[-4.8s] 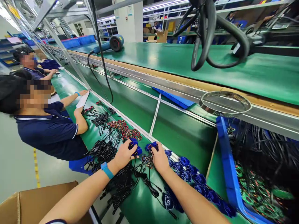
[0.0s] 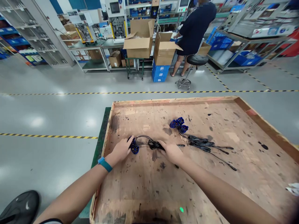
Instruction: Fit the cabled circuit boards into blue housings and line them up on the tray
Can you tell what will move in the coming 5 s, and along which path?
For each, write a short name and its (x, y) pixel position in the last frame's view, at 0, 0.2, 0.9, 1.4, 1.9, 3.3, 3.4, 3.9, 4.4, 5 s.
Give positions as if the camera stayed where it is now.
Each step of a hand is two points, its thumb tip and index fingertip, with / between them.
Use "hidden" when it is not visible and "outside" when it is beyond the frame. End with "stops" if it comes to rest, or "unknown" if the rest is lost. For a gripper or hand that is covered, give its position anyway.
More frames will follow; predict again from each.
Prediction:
bunch of blue housings with black cables: (135, 147) (134, 145) (134, 145) (136, 139) (133, 123) (127, 115) (129, 115) (127, 113) stops
bunch of blue housings with black cables: (179, 125) (179, 125) (179, 125) (179, 125) (179, 125) (179, 125) (179, 125) (167, 133) (168, 135) (153, 124)
left hand: (129, 148)/(133, 136) (131, 148)/(130, 139) (130, 154)/(131, 138) (132, 143)/(134, 133) (127, 122)/(130, 119) (122, 117)/(121, 110) (126, 118)/(125, 108) (155, 138)/(164, 121) (165, 147)/(182, 135) (154, 121)/(149, 118)
right hand: (161, 149)/(159, 142) (159, 146)/(158, 140) (157, 140)/(158, 134) (153, 134)/(148, 125) (139, 126)/(135, 118) (155, 120)/(160, 112) (166, 121)/(176, 115) (167, 144)/(167, 130) (186, 142)/(185, 134) (159, 115)/(156, 109)

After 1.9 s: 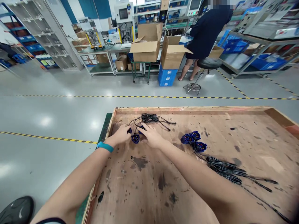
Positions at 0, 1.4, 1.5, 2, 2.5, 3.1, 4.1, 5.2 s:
bunch of blue housings with black cables: (135, 136) (129, 125) (132, 125) (128, 125) stops
bunch of blue housings with black cables: (193, 141) (193, 141) (193, 141) (178, 151) (178, 152) (160, 138) (159, 146) (147, 126)
left hand: (129, 133)/(132, 129) (124, 127)/(123, 117) (128, 128)/(127, 116) (163, 157)/(175, 136) (176, 171)/(198, 156) (161, 135)/(156, 130) (158, 151)/(155, 135) (142, 129)/(141, 120)
right hand: (143, 139)/(138, 129) (163, 133)/(169, 124) (177, 136)/(190, 128) (179, 167)/(179, 148) (203, 165)/(202, 153) (168, 127)/(164, 120) (182, 138)/(182, 132) (154, 130)/(156, 120)

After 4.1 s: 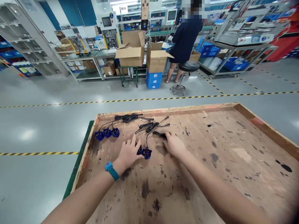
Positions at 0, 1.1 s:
bunch of blue housings with black cables: (144, 151) (133, 131)
left hand: (143, 157)/(139, 141) (126, 135)/(125, 127)
right hand: (164, 141)/(164, 134) (138, 136)/(139, 125)

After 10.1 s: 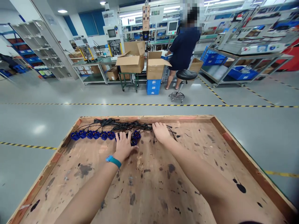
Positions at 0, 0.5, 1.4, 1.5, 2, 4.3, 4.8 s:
left hand: (138, 147)/(130, 132) (126, 144)/(130, 133) (136, 141)/(127, 129) (137, 140)/(129, 129) (128, 142)/(128, 128) unknown
right hand: (155, 130)/(153, 127) (142, 140)/(140, 136) (156, 132)/(157, 128) (157, 128)/(158, 126) (139, 140)/(142, 134) unknown

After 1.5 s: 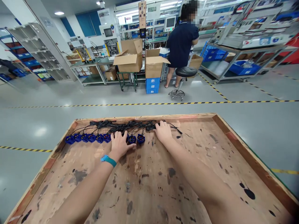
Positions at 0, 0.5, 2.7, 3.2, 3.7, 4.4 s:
left hand: (134, 143)/(125, 131) (125, 145)/(124, 130) unknown
right hand: (155, 129)/(157, 126) (136, 143)/(139, 136) unknown

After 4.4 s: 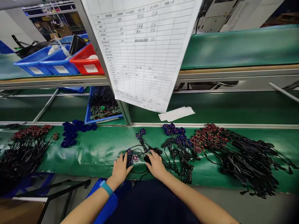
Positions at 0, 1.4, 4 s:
left hand: (130, 165)/(126, 153) (124, 158)/(130, 149) unknown
right hand: (148, 163)/(147, 155) (127, 168)/(128, 159) unknown

